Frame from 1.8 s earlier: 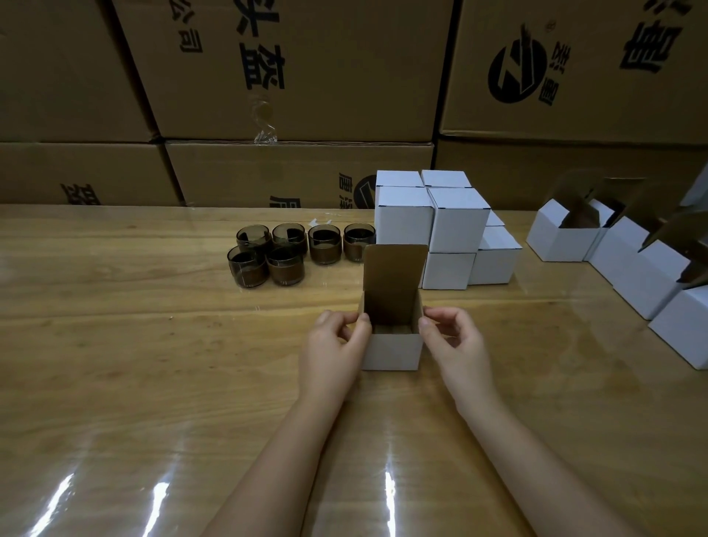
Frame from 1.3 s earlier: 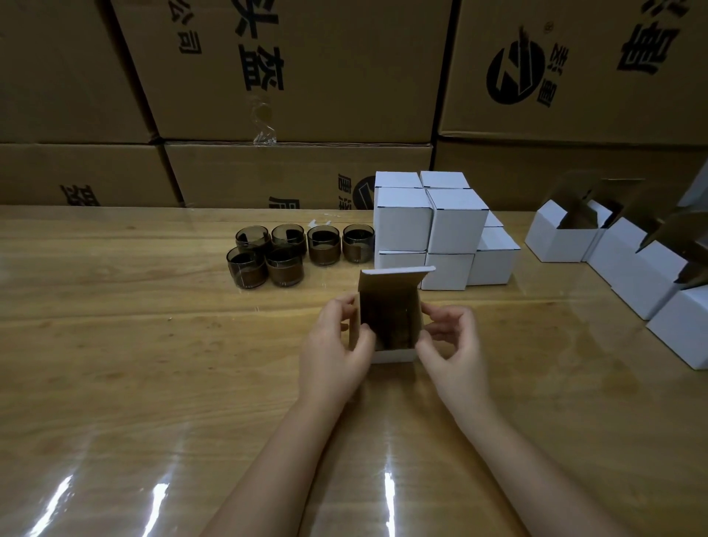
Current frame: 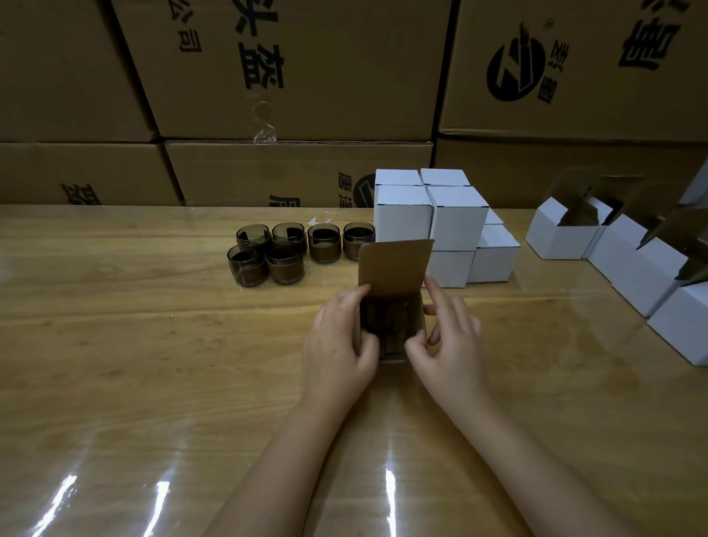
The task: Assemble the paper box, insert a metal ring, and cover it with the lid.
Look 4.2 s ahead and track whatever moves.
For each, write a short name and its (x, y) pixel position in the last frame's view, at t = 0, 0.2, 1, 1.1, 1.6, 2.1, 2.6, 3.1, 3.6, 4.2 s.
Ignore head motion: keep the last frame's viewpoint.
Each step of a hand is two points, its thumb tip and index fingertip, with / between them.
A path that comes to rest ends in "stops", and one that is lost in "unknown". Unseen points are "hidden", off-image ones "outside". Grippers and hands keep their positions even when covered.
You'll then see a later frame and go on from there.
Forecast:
small white cardboard box: (392, 326) (392, 325) (391, 330) (393, 335) (394, 334) (391, 337) stops
smoky glass cup with brown band: (285, 264) (285, 264) (285, 264) (285, 264) (285, 264) (285, 264) (285, 264) (285, 264) (291, 262) (344, 239)
left hand: (367, 332)/(365, 284) (366, 330)/(365, 278) (367, 339)/(367, 289) (368, 344)/(371, 296) (390, 340)/(378, 288) (396, 373)/(370, 281) (391, 369)/(360, 281) (354, 372)/(340, 293) (267, 258)/(281, 236) (327, 243)/(330, 227)
right hand: (418, 334)/(423, 274) (417, 332)/(424, 274) (416, 339)/(410, 291) (416, 335)/(411, 297) (400, 330)/(407, 291) (375, 383)/(410, 282) (380, 364)/(415, 285) (377, 381)/(415, 284) stops

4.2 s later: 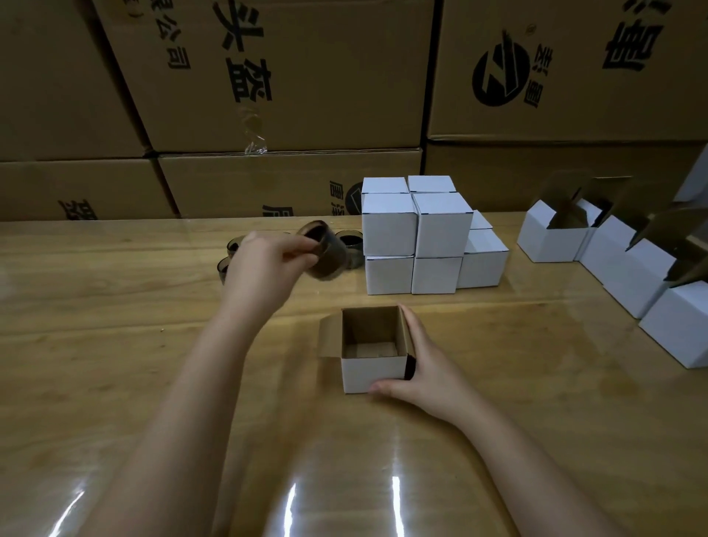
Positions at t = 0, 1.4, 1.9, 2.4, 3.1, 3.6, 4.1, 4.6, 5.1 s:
smoky glass cup with brown band: (324, 250) (372, 338) (372, 338) (372, 338) (372, 338) (372, 338) hidden hidden hidden
left hand: (310, 254)/(313, 238) (332, 309)/(345, 306) (329, 311)/(346, 325) (354, 312)/(354, 325) (355, 317)/(345, 332) (349, 318)/(356, 326) (350, 318)/(354, 327) (348, 316)/(351, 301) (350, 318)/(361, 304)
right hand: (362, 390)/(399, 293) (361, 388)/(397, 294) (362, 388)/(398, 294) (361, 387)/(398, 293) (396, 335)/(401, 295) (406, 325)/(395, 313) (387, 330)/(386, 308) stops

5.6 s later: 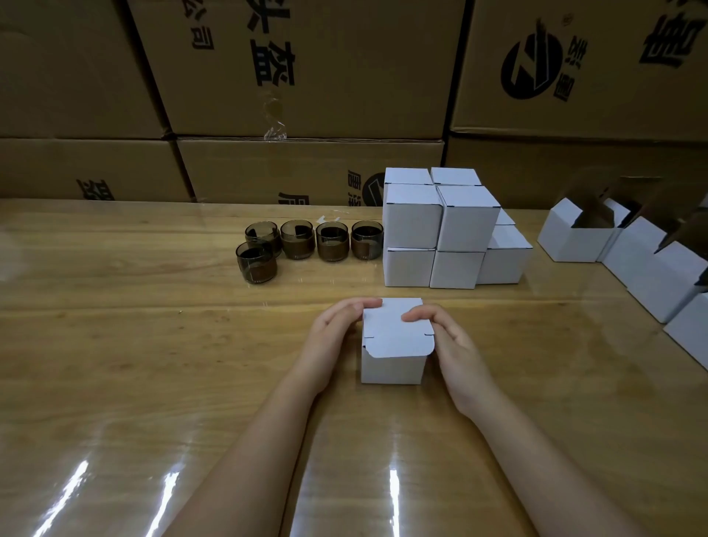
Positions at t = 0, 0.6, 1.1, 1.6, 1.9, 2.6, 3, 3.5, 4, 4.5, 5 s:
left hand: (363, 306)/(385, 302) (391, 351)/(389, 301) (392, 358)/(389, 300) (394, 371)/(387, 289) (396, 372)/(377, 277) (395, 371)/(381, 282) (386, 327)/(384, 285) (380, 337)/(384, 287) (380, 336)/(385, 285) (382, 334)/(389, 290) (409, 375)/(384, 282)
right hand: (419, 320)/(401, 324) (396, 350)/(393, 318) (391, 351)/(396, 316) (394, 352)/(396, 314) (391, 336)/(399, 311) (399, 346)/(407, 337) (408, 330)/(400, 336) (404, 334)/(394, 334) (403, 333)/(397, 331) (401, 331)/(404, 310) (416, 331)/(423, 316)

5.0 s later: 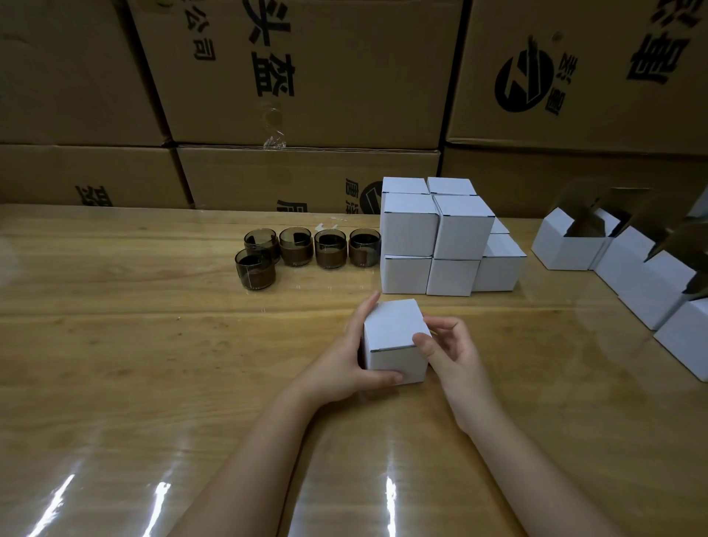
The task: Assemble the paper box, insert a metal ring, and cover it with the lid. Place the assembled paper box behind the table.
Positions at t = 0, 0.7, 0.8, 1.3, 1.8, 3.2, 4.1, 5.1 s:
small white cardboard box: (396, 342) (397, 336) (398, 338) (501, 284) (527, 220) (502, 201) stops
left hand: (406, 381)/(382, 289) (397, 371)/(381, 301) (398, 375)/(386, 301) (396, 363)/(398, 340) (397, 359)/(395, 361) (391, 354)/(390, 355) (390, 362)/(393, 364) (388, 357)/(387, 360)
right hand: (413, 337)/(421, 322) (400, 367)/(410, 312) (403, 370)/(413, 311) (515, 324)/(526, 267) (527, 239)/(548, 208) (508, 238)/(508, 235) (445, 356)/(435, 333) (568, 248)/(566, 249)

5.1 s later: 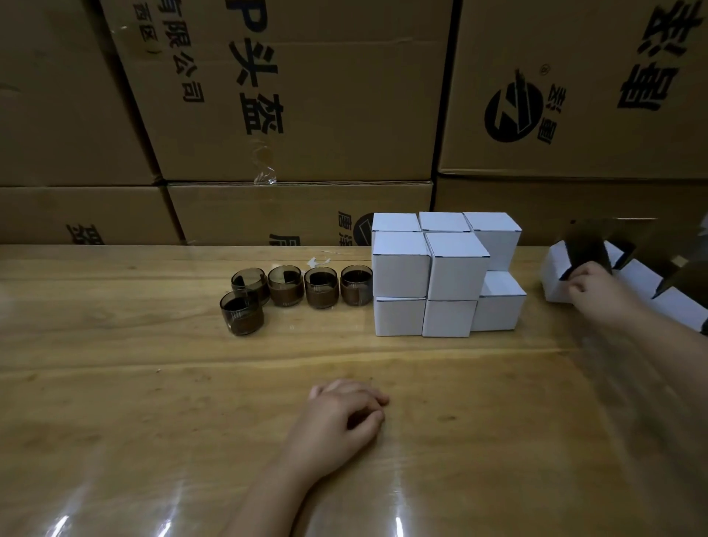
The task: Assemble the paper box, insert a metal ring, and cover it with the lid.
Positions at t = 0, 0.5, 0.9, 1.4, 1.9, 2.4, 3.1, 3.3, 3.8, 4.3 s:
small white cardboard box: (572, 272) (563, 290) (412, 400) (382, 422) (387, 409) (389, 408) (392, 405) stops
left hand: (380, 414)/(381, 416) (379, 415)/(382, 422) (366, 392)/(374, 396) (343, 359)/(342, 360) (376, 362)/(347, 344) (360, 363)/(344, 338) (347, 361)/(344, 342) (367, 364)/(343, 360) (363, 365)/(351, 338) (363, 365)/(351, 342)
right hand: (570, 283)/(568, 282) (549, 285)/(553, 299) (386, 388)/(408, 400) (382, 377)/(409, 407) (406, 359)/(427, 375) (420, 358)/(424, 358) (421, 359)/(424, 345) (421, 361)/(423, 345) (422, 360)/(424, 343) (440, 365)/(435, 353)

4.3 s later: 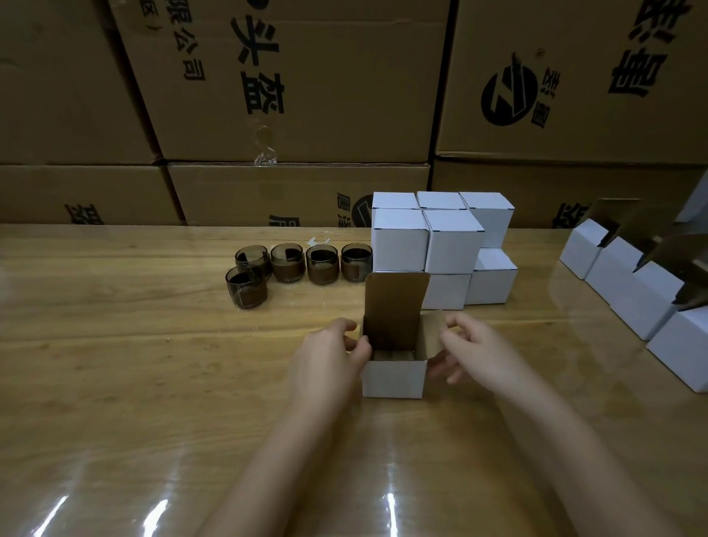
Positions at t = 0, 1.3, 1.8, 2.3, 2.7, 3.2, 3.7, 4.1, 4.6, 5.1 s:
smoky glass cup with brown band: (247, 287) (247, 287) (247, 287) (247, 287) (247, 287) (247, 287) (247, 287) (247, 287) (250, 287) (364, 280)
left hand: (364, 330)/(353, 310) (365, 332)/(369, 298) (365, 336)/(369, 290) (367, 341)/(370, 283) (368, 360)/(370, 306) (376, 356)/(373, 312) (377, 339)/(380, 305) (340, 312)/(333, 288) (239, 286)/(240, 278) (342, 283)/(352, 268)
right hand: (437, 330)/(431, 320) (417, 340)/(421, 331) (417, 344)/(411, 299) (416, 346)/(407, 289) (421, 343)/(411, 312) (416, 335)/(413, 314) (425, 328)/(413, 305) (434, 326)/(427, 300) (458, 316)/(437, 301) (447, 324)/(428, 309)

